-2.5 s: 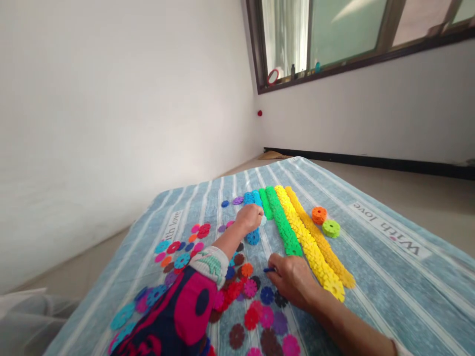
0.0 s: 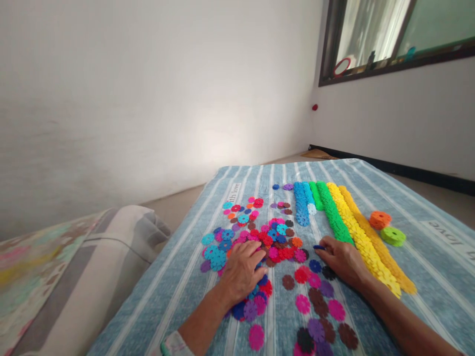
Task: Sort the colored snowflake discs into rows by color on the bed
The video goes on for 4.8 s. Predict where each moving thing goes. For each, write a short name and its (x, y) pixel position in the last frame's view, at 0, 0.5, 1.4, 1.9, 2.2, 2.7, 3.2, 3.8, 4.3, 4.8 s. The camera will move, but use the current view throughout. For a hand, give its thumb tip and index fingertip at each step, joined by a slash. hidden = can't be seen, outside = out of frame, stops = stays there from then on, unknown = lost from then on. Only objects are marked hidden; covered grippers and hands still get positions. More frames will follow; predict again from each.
pile of mixed-color snowflake discs: (260, 259) (257, 263) (257, 256) (257, 253) (267, 261) (266, 261) (260, 267) (262, 268) (262, 268) (266, 267)
left hand: (264, 269)/(267, 255) (239, 251)/(245, 251) (295, 306)/(292, 278) (290, 288)/(288, 269) (269, 261)/(270, 244) (267, 257)/(271, 251) (238, 279)/(246, 270) (253, 288)/(257, 279) (275, 326)/(282, 302) (272, 291)/(265, 261)

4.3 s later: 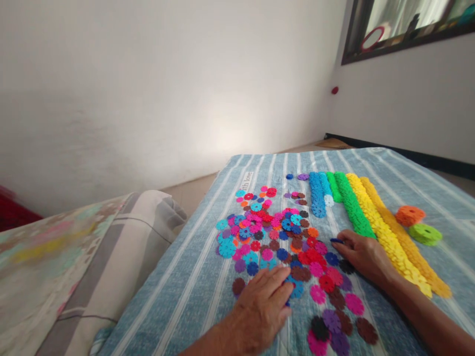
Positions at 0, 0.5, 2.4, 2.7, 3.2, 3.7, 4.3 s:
dark blue snowflake disc: (336, 240) (337, 243) (334, 241) (332, 238) (334, 234) (335, 224) (326, 199)
pile of mixed-color snowflake discs: (275, 254) (279, 254) (272, 243) stops
left hand: (287, 309)/(295, 288) (285, 277)/(277, 248) unknown
right hand: (334, 243)/(337, 246) (333, 245)/(335, 248) (332, 244)/(335, 248) (332, 240)/(334, 244) (335, 239)/(333, 240) (337, 226)/(336, 232) (331, 202)/(327, 204)

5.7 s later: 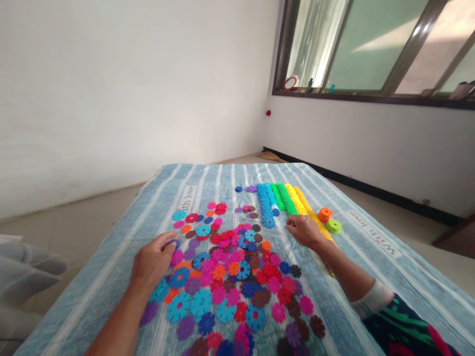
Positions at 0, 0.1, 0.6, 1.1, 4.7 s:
dark blue snowflake disc: (285, 267) (285, 267) (286, 267) (284, 266) (275, 215)
right hand: (288, 227)/(287, 228) (291, 236)/(290, 238) (289, 268)/(286, 262) (292, 272)/(289, 267) (281, 214)/(278, 211)

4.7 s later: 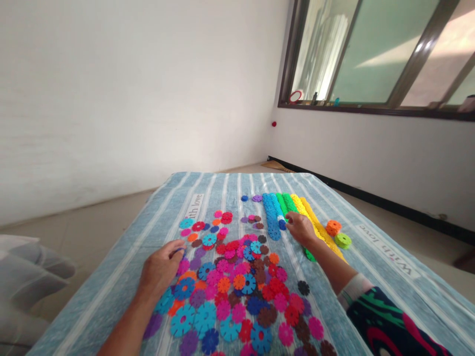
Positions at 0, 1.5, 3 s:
right hand: (288, 224)/(285, 221) (253, 265)/(256, 264) (257, 276)/(255, 272)

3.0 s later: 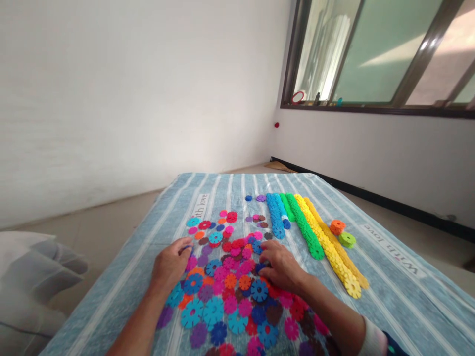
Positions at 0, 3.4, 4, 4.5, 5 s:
right hand: (262, 273)/(260, 269) (276, 244)/(275, 251) (283, 256)/(284, 262) (270, 272)/(269, 278) (280, 264)/(280, 272)

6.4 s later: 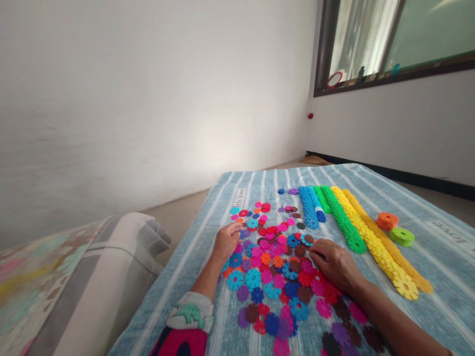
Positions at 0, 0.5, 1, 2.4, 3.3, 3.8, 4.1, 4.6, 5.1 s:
dark blue snowflake disc: (292, 289) (292, 289) (292, 289) (292, 288) (291, 277) (324, 216) stops
left hand: (240, 234)/(244, 225) (247, 235)/(251, 225) (282, 253)/(287, 230) (284, 257)/(291, 258) (284, 255)/(290, 255) stops
right hand: (312, 253)/(310, 260) (312, 251)/(310, 259) (303, 256)/(298, 253) (290, 300)/(295, 290) (294, 283)/(295, 281) (327, 217)/(325, 216) (322, 217)/(319, 215) stops

